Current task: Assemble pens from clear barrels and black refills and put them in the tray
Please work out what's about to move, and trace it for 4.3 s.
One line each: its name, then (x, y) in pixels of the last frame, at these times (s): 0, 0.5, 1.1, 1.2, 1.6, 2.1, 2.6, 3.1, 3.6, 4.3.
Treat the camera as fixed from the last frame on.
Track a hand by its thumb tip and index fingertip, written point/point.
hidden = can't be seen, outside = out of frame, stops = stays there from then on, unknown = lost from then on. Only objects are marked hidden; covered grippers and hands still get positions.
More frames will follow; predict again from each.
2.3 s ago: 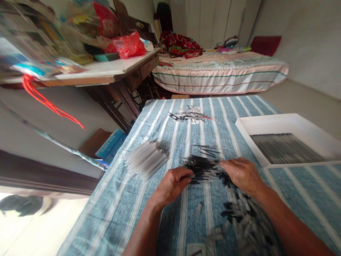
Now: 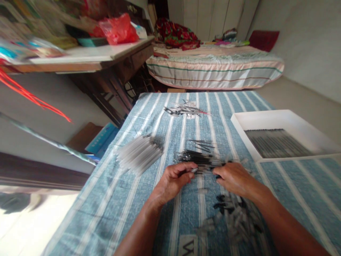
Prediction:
clear pen barrel: (191, 171) (191, 174) (191, 178) (191, 179) (192, 179) (193, 181) (193, 180) (193, 181) (195, 181) (194, 176)
small black pen tip: (216, 175) (214, 175) (209, 176) (208, 176) (207, 177) (205, 180) (204, 179) (203, 178) (202, 179) hidden
left hand: (194, 176)/(198, 169) (196, 181)/(201, 172) (200, 185)/(207, 180) (200, 185)/(207, 181) (201, 186)/(208, 182) (200, 186)/(207, 185) (199, 185)/(202, 186) (199, 184)/(202, 185) (199, 185)/(202, 186) (199, 181)/(200, 184)
right hand: (218, 179)/(219, 180) (214, 178)/(214, 182) (207, 179)/(206, 178) (207, 179)/(205, 178) (206, 179)/(205, 180) (205, 181)/(203, 185) (204, 180)/(204, 183) (202, 183)/(205, 183) (202, 179)/(209, 187) (198, 176)/(207, 183)

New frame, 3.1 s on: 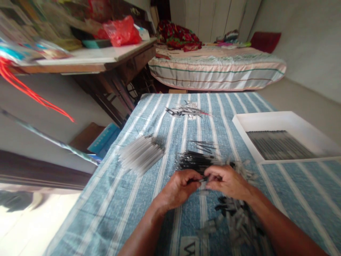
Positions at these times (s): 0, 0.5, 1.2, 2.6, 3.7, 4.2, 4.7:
clear pen barrel: (195, 181) (197, 182) (196, 177) (181, 167) (185, 167) stops
small black pen tip: (205, 179) (204, 180) hidden (169, 149) (168, 153) (172, 156) (171, 155)
left hand: (200, 185)/(204, 186) (201, 185)/(204, 187) (200, 181)/(201, 184) (180, 158)/(176, 160) (182, 160)/(177, 161) (186, 162)/(182, 163) (186, 161)/(183, 163)
right hand: (204, 184)/(207, 184) (203, 180)/(211, 188) (200, 177)/(208, 184) (202, 195)/(207, 192) (200, 188)/(203, 190) (201, 187)/(207, 189) (201, 184)/(208, 187)

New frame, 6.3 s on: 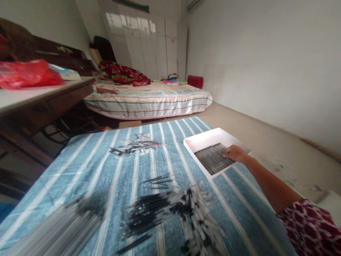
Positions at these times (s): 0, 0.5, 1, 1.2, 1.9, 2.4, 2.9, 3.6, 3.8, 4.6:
clear pen barrel: hidden hidden hidden hidden hidden hidden hidden (102, 242) (113, 238) (127, 250)
black pen refill: hidden hidden hidden hidden hidden hidden hidden (155, 224) (160, 214) (160, 218)
pile of grey and black pen caps: (204, 235) (204, 235) (204, 235) (204, 235) (199, 243) (185, 229) (189, 245) outside stops
right hand: (223, 155)/(224, 153) (227, 155)/(228, 158) (194, 202)/(198, 210) (178, 222)/(183, 230) outside outside/(186, 251) (171, 244)/(170, 250) (168, 221)/(165, 228) (176, 205)/(171, 211) (178, 203)/(175, 209)

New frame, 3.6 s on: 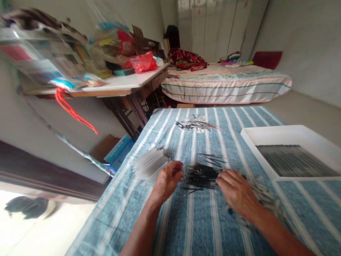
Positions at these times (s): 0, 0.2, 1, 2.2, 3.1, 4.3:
clear pen barrel: (176, 171) (182, 172) (190, 183) (201, 181) (204, 190) (206, 193)
black pen refill: (209, 179) (214, 175) (214, 177) hidden hidden hidden
left hand: (182, 172)/(184, 169) (186, 175)/(190, 173) (194, 188)/(201, 190) (205, 185)/(208, 178) (214, 196)/(217, 191) (213, 198)/(216, 197)
right hand: (220, 182)/(216, 187) (231, 175)/(224, 177) (233, 174)/(227, 178) (230, 196)/(231, 201) (225, 188)/(222, 186) (219, 193)/(214, 194)

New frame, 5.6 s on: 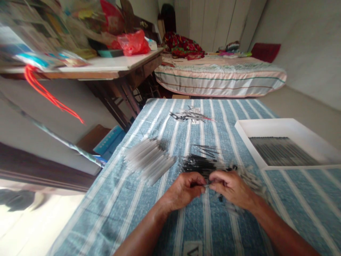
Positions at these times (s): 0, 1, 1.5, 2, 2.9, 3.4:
clear pen barrel: (198, 185) (201, 186) (194, 170) (188, 174) (191, 172) (192, 172)
small black pen tip: (208, 183) hidden hidden (178, 155) (174, 157) (175, 157)
left hand: (207, 192)/(206, 190) (205, 191)/(209, 194) (198, 175)/(193, 180) (189, 161)/(184, 166) (189, 161)/(185, 164) (191, 163)/(187, 165)
right hand: (209, 184)/(212, 189) (208, 183)/(219, 196) (227, 193)/(227, 196) (215, 193)/(221, 201) (208, 190)/(211, 197) (207, 187)/(208, 194)

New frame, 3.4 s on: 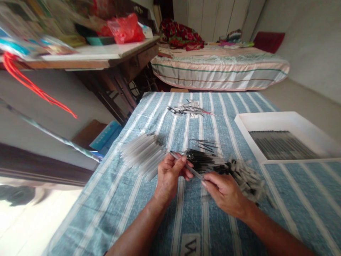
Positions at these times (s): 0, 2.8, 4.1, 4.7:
clear pen barrel: hidden (165, 160) (178, 163) (183, 170)
left hand: (188, 158)/(184, 161) (161, 168)/(161, 167) (175, 166)/(178, 168) (179, 174)/(183, 175)
right hand: (205, 182)/(205, 189) (255, 155)/(258, 160) (220, 158)/(219, 162) (220, 158)/(218, 162)

